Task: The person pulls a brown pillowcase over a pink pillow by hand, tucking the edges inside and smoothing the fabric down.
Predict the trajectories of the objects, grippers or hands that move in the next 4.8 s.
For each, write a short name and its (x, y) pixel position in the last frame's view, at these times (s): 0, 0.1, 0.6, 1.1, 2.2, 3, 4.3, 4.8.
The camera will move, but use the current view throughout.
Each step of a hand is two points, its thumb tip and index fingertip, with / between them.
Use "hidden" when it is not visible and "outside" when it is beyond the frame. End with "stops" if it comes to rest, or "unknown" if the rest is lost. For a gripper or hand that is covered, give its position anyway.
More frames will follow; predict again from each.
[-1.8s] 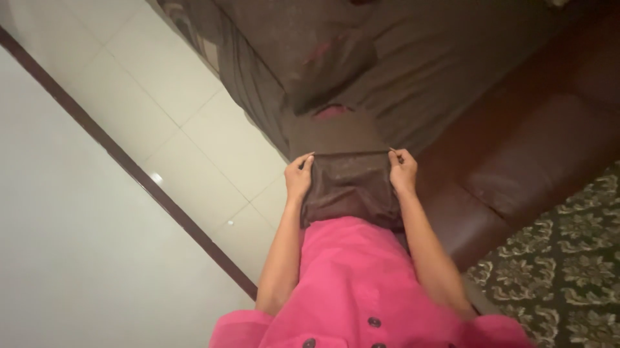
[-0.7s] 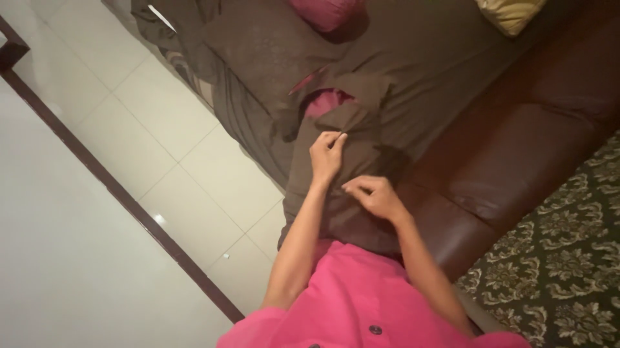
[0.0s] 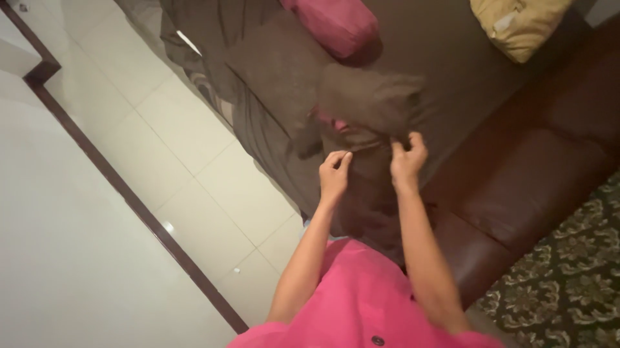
pillow in brown pillowcase: (368, 121) (362, 122) (370, 144) (376, 160) (368, 173) (372, 176) (343, 195) (346, 203)
left hand: (351, 154)/(350, 154) (347, 157)/(347, 156) (352, 162)/(355, 165) (359, 181)/(369, 174) (352, 184)/(356, 184) (342, 177)/(345, 176) (348, 190)/(345, 186) (340, 204)/(331, 198)
right hand: (396, 137)/(400, 135) (387, 151)/(394, 148) (383, 191)/(391, 189) (382, 214)/(387, 209) (384, 179)/(407, 170) (385, 190)/(389, 192) (371, 190)/(372, 169) (365, 198)/(369, 187)

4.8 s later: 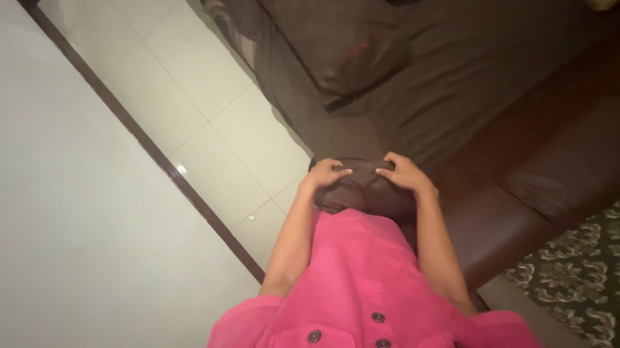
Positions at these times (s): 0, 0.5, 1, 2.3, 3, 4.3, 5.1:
pillow in brown pillowcase: (356, 172) (361, 153) (325, 107) outside outside stops
left hand: (350, 173)/(342, 167) (348, 145)/(343, 141) (317, 84)/(320, 87) (244, 51)/(247, 49) (240, 71)/(245, 67) (207, 60)/(212, 57) outside
right hand: (377, 170)/(383, 161) (387, 158)/(390, 146) (381, 109)/(385, 100) (314, 81)/(316, 77) (308, 102)/(311, 92) (289, 96)/(294, 87) (269, 33)/(272, 19)

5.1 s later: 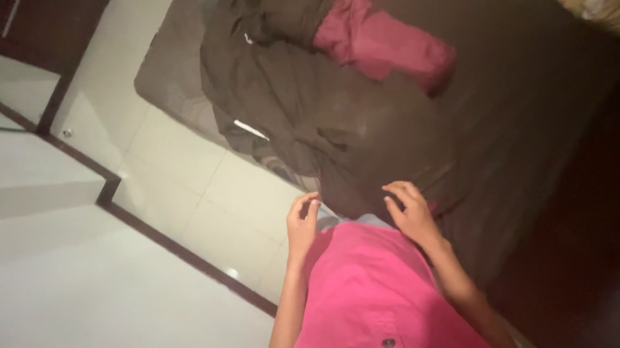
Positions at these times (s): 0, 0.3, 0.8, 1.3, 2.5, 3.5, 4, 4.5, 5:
pink bolster pillow: (383, 43) (383, 43) (383, 43) (383, 43) (383, 43) outside outside outside (392, 49)
brown drawstring bolster cover: (286, 19) (286, 19) (286, 19) (286, 19) (286, 19) outside outside outside outside
left hand: (316, 202)/(317, 195) (332, 199)/(333, 192) (335, 160)/(337, 154) (336, 97)/(335, 87) outside outside outside outside (375, 47)/(378, 42)
right hand: (389, 198)/(386, 186) (406, 201)/(405, 189) (418, 172)/(420, 161) (409, 125)/(417, 105) (412, 2)/outside outside outside (354, 32)/(360, 23) (411, 57)/(406, 63)

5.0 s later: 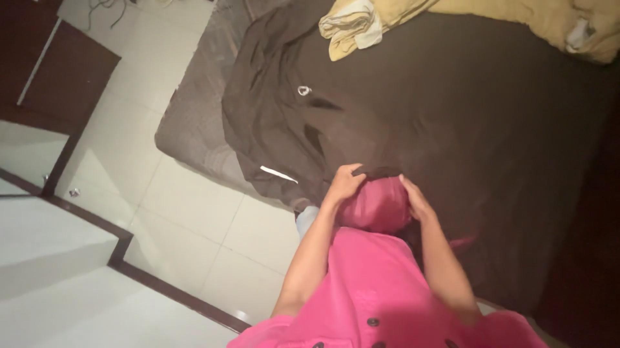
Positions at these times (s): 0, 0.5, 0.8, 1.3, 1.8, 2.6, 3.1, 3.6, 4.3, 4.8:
pink bolster pillow: (376, 203) (385, 206) (389, 210) (404, 229) (398, 236) (413, 225) (418, 229) (414, 228) (421, 233) (411, 232)
brown drawstring bolster cover: (347, 145) (381, 152) (395, 144) (394, 166) (394, 160) (427, 157) (425, 160) (405, 155) (417, 160) (401, 160)
left hand: (364, 175)/(367, 170) (373, 179)/(366, 160) (373, 176)/(369, 163) (393, 198)/(394, 183) (403, 208)/(404, 196) (404, 201)/(409, 181) (412, 209)/(413, 195) (409, 206)/(408, 192) (406, 209)/(411, 195) (408, 204)/(401, 189)
right hand: (402, 176)/(397, 175) (396, 192)/(401, 179) (400, 200)/(406, 185) (414, 209)/(422, 199) (422, 209)/(425, 198) (433, 210)/(442, 202) (438, 213)/(449, 199) (444, 215)/(439, 201) (442, 221)/(446, 210) (448, 217)/(444, 198)

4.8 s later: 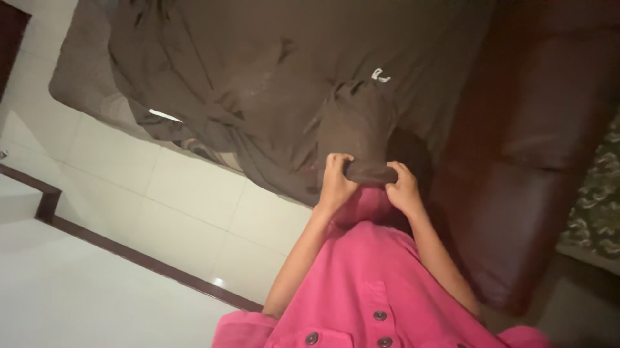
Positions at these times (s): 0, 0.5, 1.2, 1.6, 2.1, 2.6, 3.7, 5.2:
pink bolster pillow: (366, 203) (360, 187) (350, 194) (349, 197) (355, 194) (360, 199) (366, 198) (354, 187)
brown drawstring bolster cover: (358, 133) (353, 113) (323, 122) (332, 123) (345, 125) (354, 133) (357, 136) (339, 130)
left hand: (356, 172)/(349, 158) (334, 171)/(323, 147) (329, 166)/(333, 150) (345, 165)/(350, 153) (353, 174)/(336, 153) (343, 172)/(334, 163) (359, 196)/(343, 162) (341, 176)/(336, 155)
right hand: (391, 180)/(387, 163) (401, 161)/(395, 145) (367, 169)/(369, 136) (365, 174)/(365, 139) (386, 160)/(378, 147) (383, 166)/(373, 153) (389, 175)/(376, 160) (369, 172)/(365, 149)

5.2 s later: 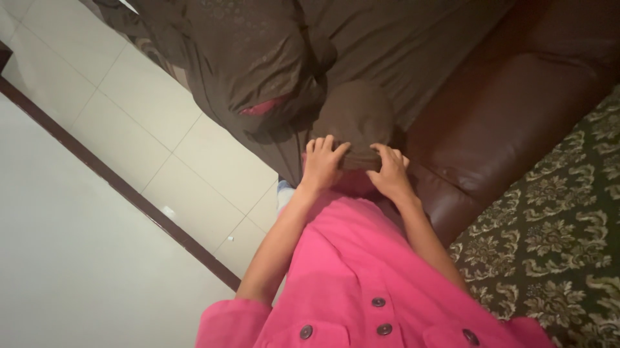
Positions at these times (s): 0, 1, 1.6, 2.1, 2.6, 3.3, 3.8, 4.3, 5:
pink bolster pillow: (353, 181) (350, 174) (344, 162) (340, 171) (346, 129) (352, 152) (356, 163) (344, 167) (347, 162)
brown drawstring bolster cover: (356, 121) (341, 120) (322, 107) (333, 108) (320, 49) (320, 99) (340, 94) (337, 107) (337, 107)
left hand: (345, 166)/(348, 144) (345, 165)/(343, 153) (345, 128)/(342, 116) (341, 132)/(324, 134) (319, 125)/(319, 108) (323, 123)/(325, 113) (348, 140)/(344, 120) (332, 138)/(320, 119) (332, 141)/(319, 115)
right hand: (370, 171)/(374, 147) (366, 166)/(382, 138) (359, 138)/(361, 138) (331, 157)/(331, 151) (343, 158)/(355, 127) (379, 125)/(385, 115) (377, 136)/(381, 121) (358, 160)/(363, 142) (366, 149)/(370, 136)

